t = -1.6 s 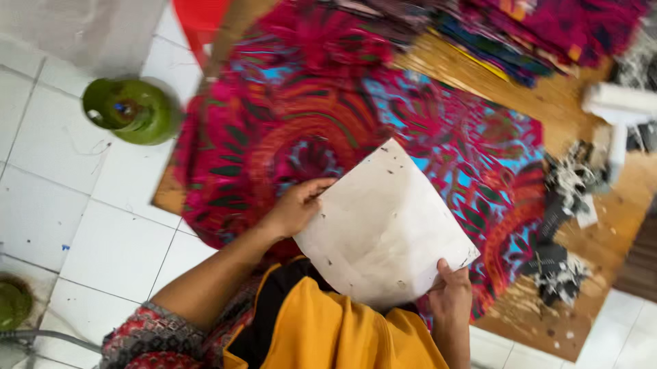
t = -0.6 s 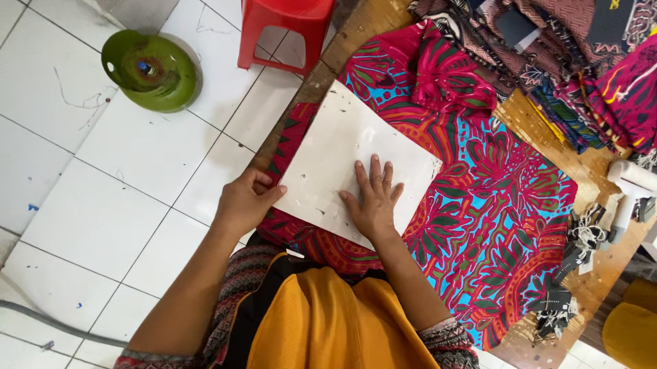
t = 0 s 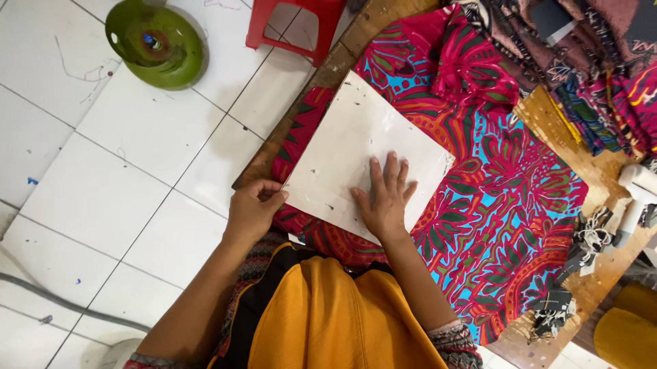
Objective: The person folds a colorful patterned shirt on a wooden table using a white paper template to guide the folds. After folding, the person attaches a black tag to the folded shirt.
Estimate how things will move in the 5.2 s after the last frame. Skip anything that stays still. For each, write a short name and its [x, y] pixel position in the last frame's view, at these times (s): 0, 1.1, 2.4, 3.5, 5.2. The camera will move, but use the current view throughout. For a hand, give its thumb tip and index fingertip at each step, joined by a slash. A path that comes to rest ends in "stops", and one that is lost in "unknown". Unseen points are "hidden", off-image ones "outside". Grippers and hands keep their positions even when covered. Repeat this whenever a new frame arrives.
white paper template: [366, 159] [387, 129] stops
magenta and blue patterned shirt: [447, 190] [421, 234] [432, 201] [417, 180] [373, 167]
white lint roller: [639, 193] [639, 193] [639, 193] [639, 193] [648, 203]
left hand: [285, 193]/[281, 192] [248, 293]/[248, 300] [308, 184]/[309, 179] [307, 209]/[310, 198] [413, 218]/[410, 186]
right hand: [356, 191]/[373, 161] [349, 192]/[351, 179] [555, 285]/[565, 283] [512, 298]/[515, 297] [615, 229]/[625, 229]

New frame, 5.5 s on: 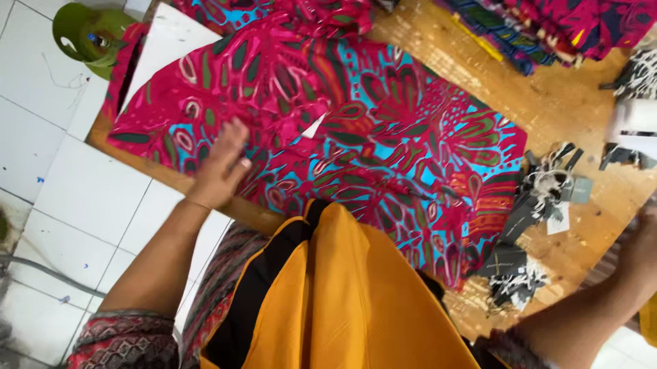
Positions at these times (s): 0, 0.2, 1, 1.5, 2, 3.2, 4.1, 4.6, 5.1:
magenta and blue patterned shirt: [318, 138] [318, 138] [318, 138] [318, 138] [318, 138] [346, 145] [339, 139] [320, 164] [333, 159]
white lint roller: [491, 144] [349, 158] [494, 265] [594, 154] stops
left hand: [242, 165]/[239, 134] [172, 131]/[176, 113] [226, 121]/[226, 107] [328, 201]/[333, 173] [318, 190]/[323, 163] [221, 90]/[220, 90] outside [161, 47]/[164, 46] [187, 89]/[173, 79]

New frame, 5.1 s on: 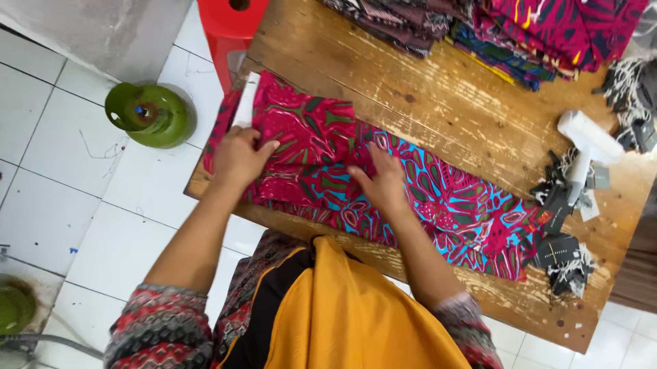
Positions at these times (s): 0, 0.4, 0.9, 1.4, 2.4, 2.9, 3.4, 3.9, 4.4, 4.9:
white paper template: [247, 100] [247, 100] [247, 100] [247, 100] [247, 100] [247, 100] [257, 144] [256, 157] [244, 147] [244, 147]
magenta and blue patterned shirt: [370, 184] [374, 170] [383, 185] [401, 187] [406, 191] [373, 196] [369, 183] [367, 180] [357, 183] [361, 192]
left hand: [268, 140]/[253, 134] [309, 154]/[304, 126] [331, 176]/[338, 152] [379, 191]/[391, 177] [408, 190]/[408, 167] [289, 171]/[276, 161] [264, 113]/[264, 101] [272, 105]/[270, 96] [244, 207]/[227, 194] [235, 196]/[228, 202]
right hand: [358, 172]/[377, 150] [403, 202]/[411, 175] [504, 245]/[520, 218] [447, 199]/[446, 189] [456, 176]/[467, 165] [366, 174]/[369, 157] [300, 197]/[298, 163] stops

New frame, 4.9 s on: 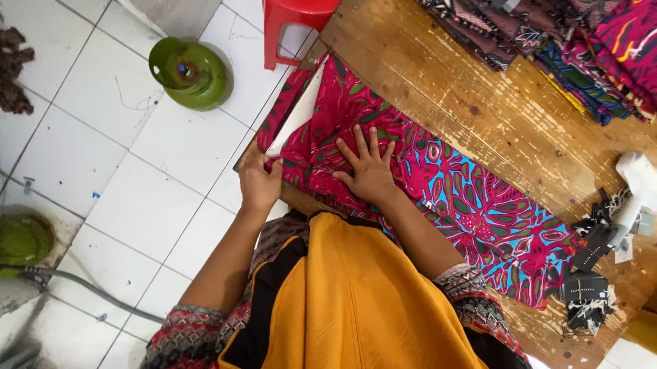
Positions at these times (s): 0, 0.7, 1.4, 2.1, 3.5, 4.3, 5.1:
white paper template: [300, 111] [304, 104] [314, 101] stops
magenta and blue patterned shirt: [411, 179] [407, 173] [415, 181] [413, 183] [420, 184] [425, 200] [431, 185]
left hand: [280, 159]/[272, 163] [273, 156]/[277, 152] [302, 148]/[312, 132] [312, 137]/[311, 94] [321, 147]/[313, 116] [336, 148]/[337, 139] [357, 163]/[362, 139]
right hand: [336, 172]/[342, 140] [308, 131]/[310, 126] [327, 183]/[330, 168] [327, 191]/[328, 175] [384, 164]/[388, 144] [391, 145]/[386, 146] [347, 186]/[353, 157]

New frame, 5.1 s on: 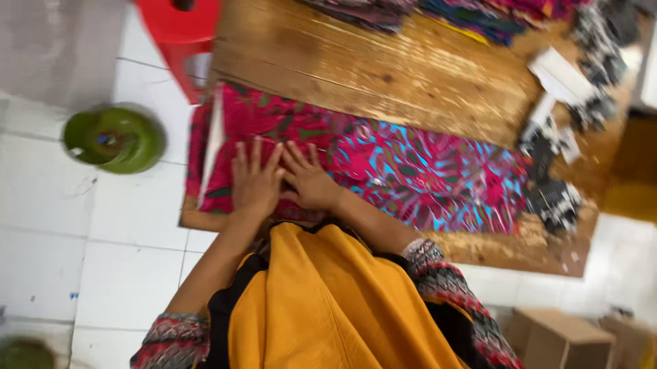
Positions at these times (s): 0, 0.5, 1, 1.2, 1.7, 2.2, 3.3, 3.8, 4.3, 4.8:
white paper template: [215, 138] [215, 138] [215, 138] [194, 112] [151, 112] [378, 100] [574, 106] stops
magenta and blue patterned shirt: [359, 164] [366, 165] [366, 165] [366, 165] [366, 165] [366, 165] [341, 179] [327, 163] [297, 152] [312, 152]
left hand: [281, 171]/[277, 146] [328, 160]/[328, 135] [305, 161]/[300, 134] [197, 134]/[181, 127] [143, 124]/[132, 129] [384, 81]/[367, 71] [485, 230]/[497, 208] [457, 177]/[459, 163] [393, 174]/[376, 162] [400, 168]/[395, 161]
right hand: [286, 193]/[280, 164] [440, 157]/[451, 147] [452, 176]/[467, 157] [368, 174]/[373, 151] [376, 174]/[380, 149] [489, 133]/[505, 91] [538, 225]/[507, 216] [489, 199]/[476, 201] [463, 147]/[458, 137] [446, 231]/[444, 205]

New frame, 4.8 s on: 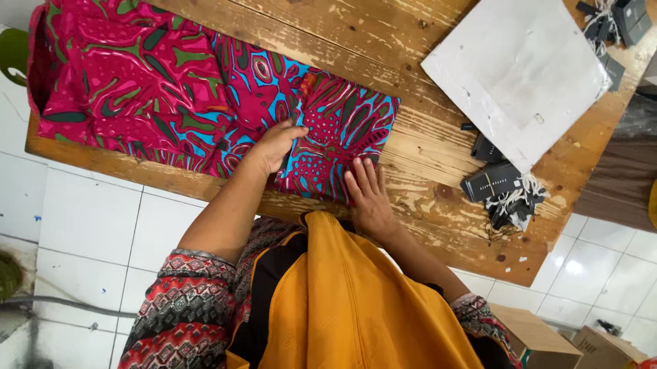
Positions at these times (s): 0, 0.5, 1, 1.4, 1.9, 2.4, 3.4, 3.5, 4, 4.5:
magenta and blue patterned shirt: [216, 103] [210, 91] [210, 91] [202, 103] [199, 103] [199, 99] [158, 85] [169, 86] [167, 92] [196, 110]
left hand: [306, 129]/[309, 122] [311, 142]/[308, 107] [301, 141]/[302, 108] [292, 154]/[292, 123] [312, 194]/[306, 146] [277, 164]/[278, 137] [156, 159]/[126, 141] [177, 163]/[159, 150] [194, 173]/[181, 173] [88, 130]/[85, 136]
right hand: [348, 205]/[344, 175] [332, 138]/[341, 110] [334, 125]/[342, 97] [359, 156]/[337, 140] [361, 107]/[342, 83] [354, 100]/[345, 46] [247, 43]/[244, 32] [260, 56]/[260, 55] [225, 100]/[201, 66] [121, 15]/[129, 4]

